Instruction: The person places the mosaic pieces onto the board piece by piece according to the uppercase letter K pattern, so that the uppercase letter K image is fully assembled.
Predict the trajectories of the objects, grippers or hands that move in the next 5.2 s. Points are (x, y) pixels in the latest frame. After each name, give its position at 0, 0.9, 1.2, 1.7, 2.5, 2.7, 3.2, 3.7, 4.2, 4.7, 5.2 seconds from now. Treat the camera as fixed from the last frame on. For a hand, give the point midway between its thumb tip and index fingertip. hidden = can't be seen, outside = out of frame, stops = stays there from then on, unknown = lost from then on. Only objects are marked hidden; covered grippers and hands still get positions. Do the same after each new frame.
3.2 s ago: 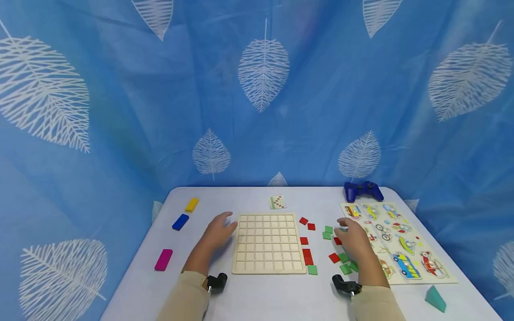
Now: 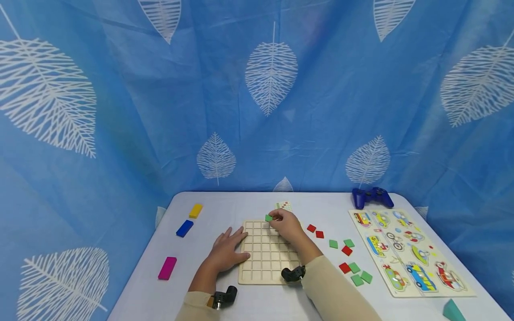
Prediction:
green square mosaic tile: (268, 218) (256, 223) stops
green square mosaic tile: (333, 243) (333, 243) (333, 243) (333, 243) (333, 243) (334, 243) (334, 243) (334, 243) (334, 242) (318, 233) (298, 232)
right hand: (270, 220) (258, 225) (258, 225) (259, 225) (303, 224) (316, 229) (332, 245) (334, 246) (333, 246) (318, 237) (298, 234)

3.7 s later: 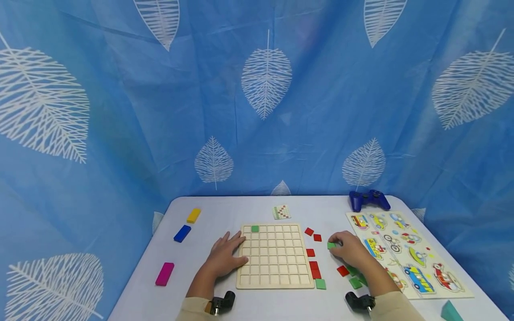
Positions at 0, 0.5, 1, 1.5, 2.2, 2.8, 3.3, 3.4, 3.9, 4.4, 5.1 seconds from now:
green square mosaic tile: (331, 245) (331, 245) (315, 236) (295, 234) (268, 233) (255, 233) stops
right hand: (331, 249) (331, 248) (315, 239) (295, 236) (267, 235) (254, 235) (254, 236) (254, 236) (255, 236) (284, 232) (345, 247)

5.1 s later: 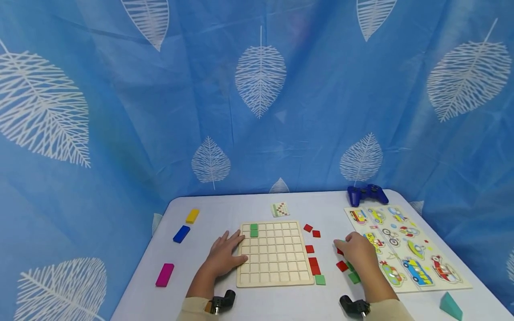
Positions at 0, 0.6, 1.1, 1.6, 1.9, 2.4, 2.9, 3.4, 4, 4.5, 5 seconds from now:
green square mosaic tile: (340, 243) (340, 242) (336, 242) (306, 236) (290, 237) (266, 238) (254, 240) stops
right hand: (344, 243) (343, 247) (338, 244) (306, 238) (289, 237) (265, 239) (254, 242) (252, 242) (254, 242) (259, 243) (303, 248)

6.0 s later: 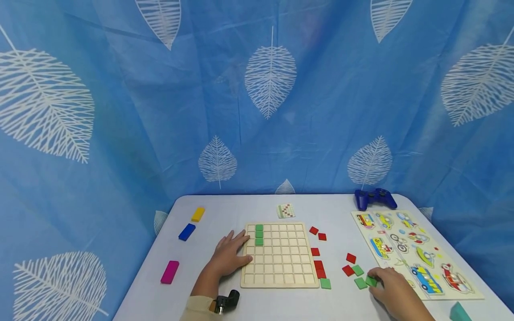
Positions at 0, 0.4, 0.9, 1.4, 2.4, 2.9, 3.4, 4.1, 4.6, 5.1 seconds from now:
green square mosaic tile: (371, 281) (371, 281) (363, 271) (337, 256) (283, 243) (267, 240) (258, 248) stops
right hand: (371, 289) (371, 289) (363, 275) (338, 259) (284, 245) (267, 242) (258, 250) (259, 252) (266, 251) (293, 257)

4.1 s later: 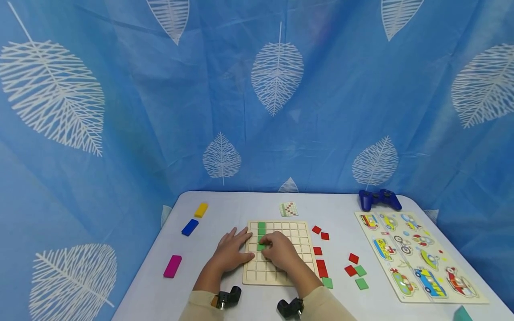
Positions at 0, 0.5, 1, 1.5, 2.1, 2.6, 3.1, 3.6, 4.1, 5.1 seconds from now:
green square mosaic tile: (361, 270) (361, 270) (361, 270) (360, 270) (359, 270) (359, 267) (363, 267) (364, 267) (330, 252) (261, 253)
right hand: (262, 250) (269, 249) (296, 256) (339, 252) (360, 266) (362, 268) (362, 270) (363, 271) (329, 253) (261, 256)

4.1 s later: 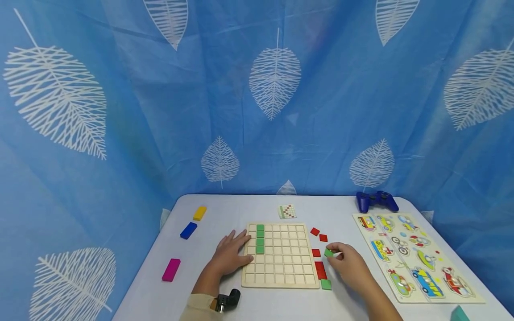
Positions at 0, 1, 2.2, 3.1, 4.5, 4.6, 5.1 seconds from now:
green square mosaic tile: (328, 253) (260, 255) stops
green square mosaic tile: (326, 284) (326, 284) (326, 284) hidden (331, 277) stops
right hand: (328, 255) (260, 258) (258, 261) (284, 264) (328, 281) (329, 279) (334, 281)

